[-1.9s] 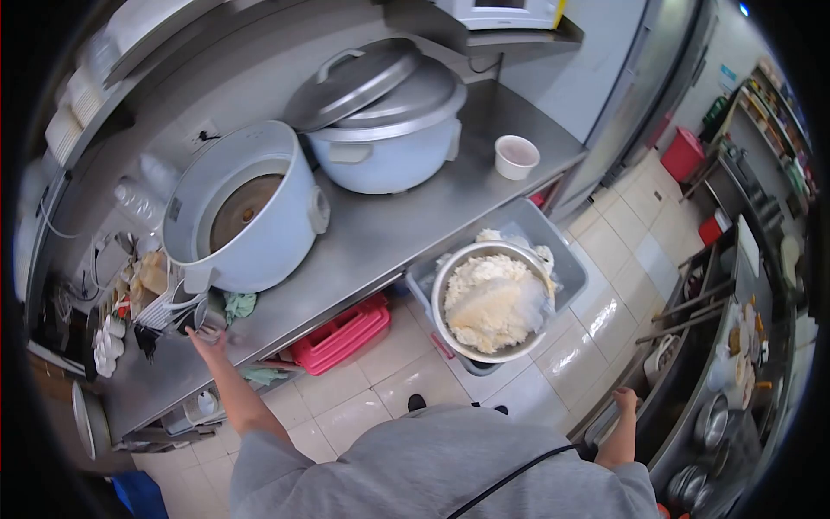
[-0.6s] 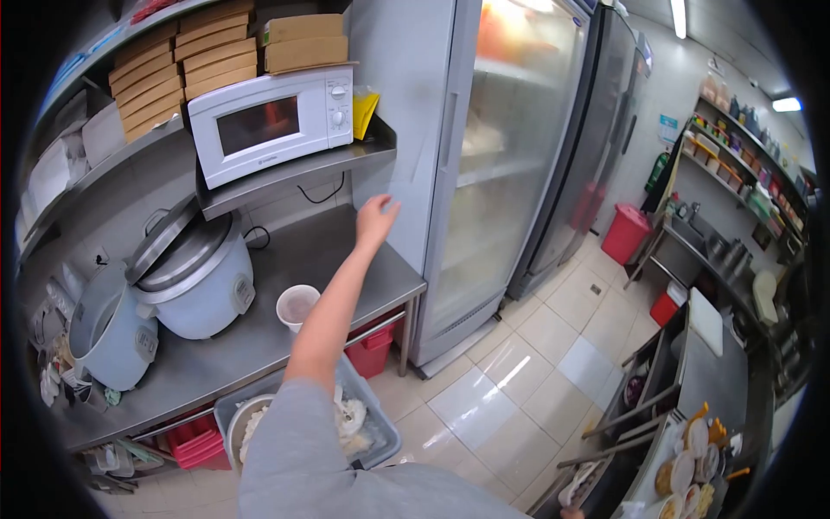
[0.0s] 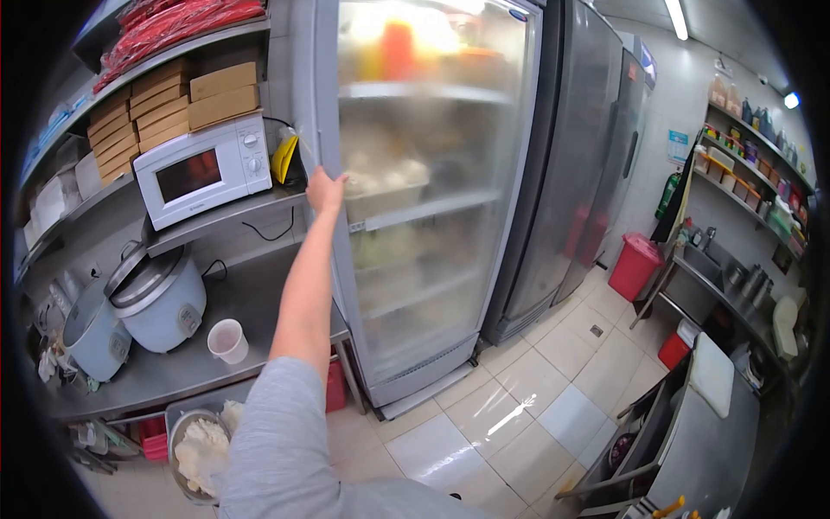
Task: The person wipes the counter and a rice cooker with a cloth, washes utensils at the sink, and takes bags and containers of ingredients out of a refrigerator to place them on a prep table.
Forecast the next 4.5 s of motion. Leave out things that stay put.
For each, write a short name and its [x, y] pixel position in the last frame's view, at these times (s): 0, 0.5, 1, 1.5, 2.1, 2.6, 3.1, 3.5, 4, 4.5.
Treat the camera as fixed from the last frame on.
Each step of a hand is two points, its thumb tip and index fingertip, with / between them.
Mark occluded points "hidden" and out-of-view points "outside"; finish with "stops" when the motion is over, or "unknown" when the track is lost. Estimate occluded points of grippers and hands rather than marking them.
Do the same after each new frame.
glass refrigerator door: [421, 201] [444, 209] [595, 228] [599, 221] [596, 211] [597, 201] [596, 205] [592, 206] [595, 210] [531, 256]
plastic bag of white rice: hidden hidden [350, 133] [350, 133] [350, 133] [353, 132] [354, 137] [365, 128] [417, 132] [515, 175]
left hand: [345, 177]/[324, 174] [405, 229]/[392, 229] [339, 350]/[338, 350] [361, 275]/[359, 275] [392, 146]/[390, 139] [356, 136]/[358, 126] [352, 127]/[345, 118] [357, 100]/[353, 100] [403, 97]/[402, 101] [509, 148]/[505, 145]
right hand: [536, 517]/[542, 516] [511, 379]/[512, 364] [616, 334]/[625, 326] [662, 291]/[666, 291] [667, 283]/[671, 286] [668, 277]/[677, 284] [670, 280]/[678, 286] [668, 284]/[675, 289] [668, 286]/[676, 290] [565, 239]/[545, 233]

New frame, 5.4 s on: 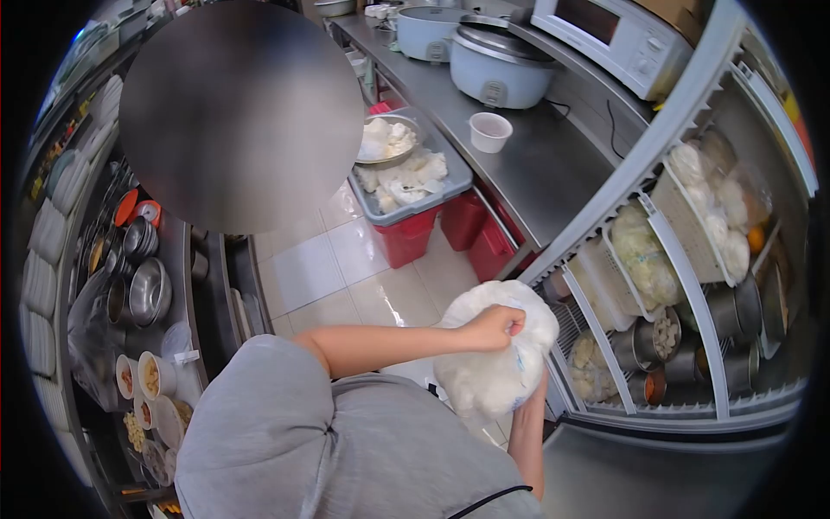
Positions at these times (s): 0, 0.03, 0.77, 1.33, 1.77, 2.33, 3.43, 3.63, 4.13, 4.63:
plastic bag of white rice: [495, 353] [485, 348] [292, 236] [348, 197] [346, 159] [349, 116] [374, 136] [382, 130] stops
left hand: [502, 337]/[508, 331] [491, 334]/[497, 327] [270, 204]/[265, 196] [332, 174]/[329, 166] [330, 125]/[325, 117] [347, 74]/[345, 66] [389, 94]/[394, 92] [406, 124]/[412, 122] [466, 220]/[471, 221] [563, 252]/[577, 246]
right hand: [541, 346]/[525, 336] [528, 339]/[512, 329] [294, 216]/[297, 217] [358, 165]/[360, 168] [364, 123]/[366, 130] [365, 85]/[370, 90] [357, 279]/[358, 282] [354, 321]/[354, 322] [304, 407]/[308, 419] [432, 408]/[438, 415]

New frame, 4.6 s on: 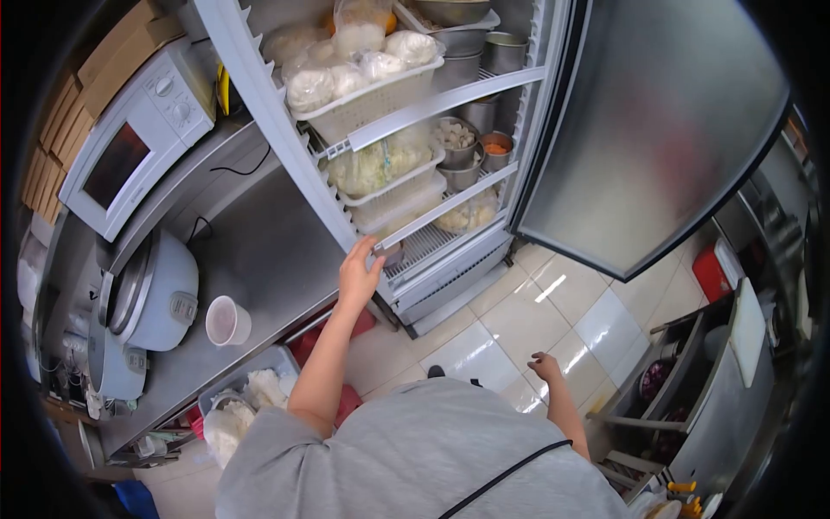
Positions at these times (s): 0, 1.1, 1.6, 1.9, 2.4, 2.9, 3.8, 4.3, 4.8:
bag of chopped cabbage: [379, 162] [379, 162] [382, 150] [403, 146] [424, 157] [418, 163] [661, 421] outside [710, 449]
left hand: [381, 260]/[373, 242] [408, 160]/[377, 142] [375, 139]/[356, 133] [396, 148]/[391, 135] [437, 205]/[446, 177] [435, 223]/[441, 207] [607, 305]/[616, 300] [638, 339]/[645, 336] [617, 327]/[622, 320]
right hand: [529, 364]/[534, 357] [568, 275]/[569, 271] [570, 269]/[572, 266] [562, 267]/[563, 264] [466, 148]/[457, 125] [441, 165]/[441, 153] [678, 417]/[674, 420] unknown

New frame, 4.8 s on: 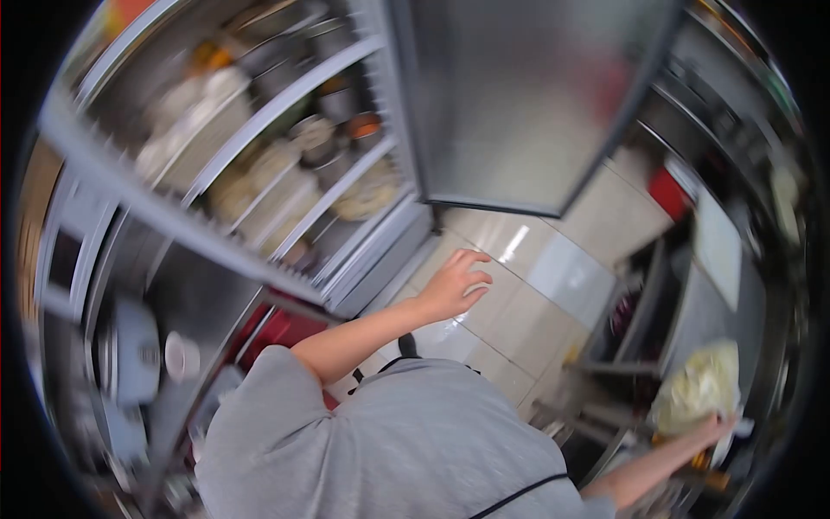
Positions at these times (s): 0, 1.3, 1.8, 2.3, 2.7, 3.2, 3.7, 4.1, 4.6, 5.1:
white basket of noodle packs: [259, 186] [257, 195] [282, 222] [306, 286] [263, 353] [217, 320] [198, 301] stops
clear bag of yellow noodles: hidden hidden hidden [228, 186] [228, 186] hidden hidden hidden [256, 210] [389, 289]
left hand: [479, 289]/[483, 281] [244, 235]/[238, 230] [265, 272]/[258, 259] [288, 351]/[276, 331] [260, 415]/[249, 399] [205, 369]/[201, 356] [181, 345]/[170, 340] [236, 291]/[232, 280] [238, 249]/[256, 243] [336, 278]/[363, 278]
right hand: [731, 415]/[727, 410] [306, 148]/[314, 157] [330, 197]/[318, 191] [360, 250]/[345, 247] [297, 311]/[289, 313] [240, 276]/[244, 279] [236, 163]/[241, 158] [231, 158]/[235, 156] [247, 193]/[247, 188] [395, 252]/[408, 242]

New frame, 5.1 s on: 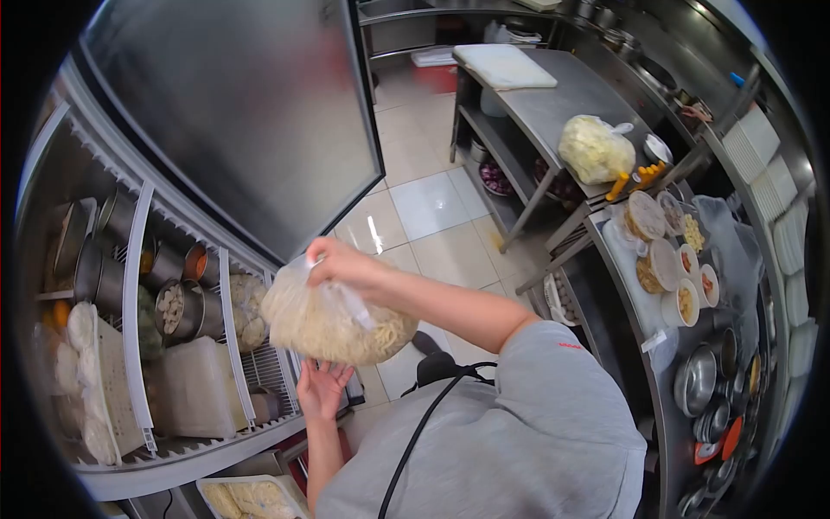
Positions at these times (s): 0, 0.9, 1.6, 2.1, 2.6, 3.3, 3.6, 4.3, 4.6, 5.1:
clear bag of yellow noodles: [337, 315] [558, 121] [551, 116] stops
clear bag of broccoli: [148, 331] [148, 331] [148, 331] [153, 343] [166, 376] [226, 345] [358, 257] [511, 61] [531, 71] [516, 67]
left hand: [299, 363]/[315, 343] [296, 345]/[298, 344] [140, 296]/[120, 304] [135, 332]/[122, 341] [143, 375]/[137, 384] [216, 345]/[200, 354] [338, 238]/[319, 235] [426, 181]/[421, 179] [391, 246]/[388, 247] [268, 376]/[273, 379]
right hand: [311, 282]/[310, 267] [560, 90]/[568, 93] [236, 281]/[212, 264] [187, 310]/[182, 293] [188, 310]/[184, 293] [227, 311]/[193, 294] [345, 232]/[338, 225] [537, 44]/[536, 38] [551, 85]/[554, 82] [316, 209]/[309, 207]

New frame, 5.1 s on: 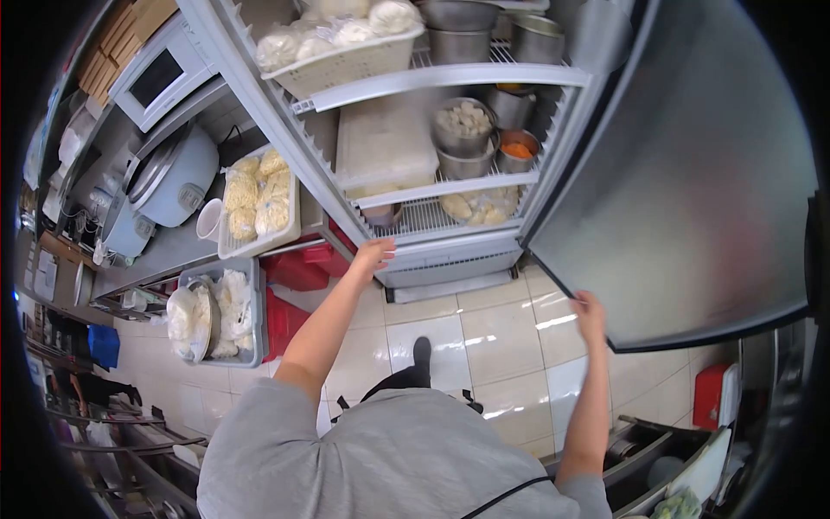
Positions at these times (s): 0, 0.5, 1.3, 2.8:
translucent lidded food container: [386, 145] [386, 145] [379, 170] [537, 369]
left hand: [393, 239]/[393, 242] [380, 166]/[386, 176] [373, 223]/[378, 227] [471, 279]/[486, 289]
right hand: [573, 302]/[577, 292] [465, 158]/[459, 166] [467, 147]/[463, 164] [604, 403]/[590, 402]

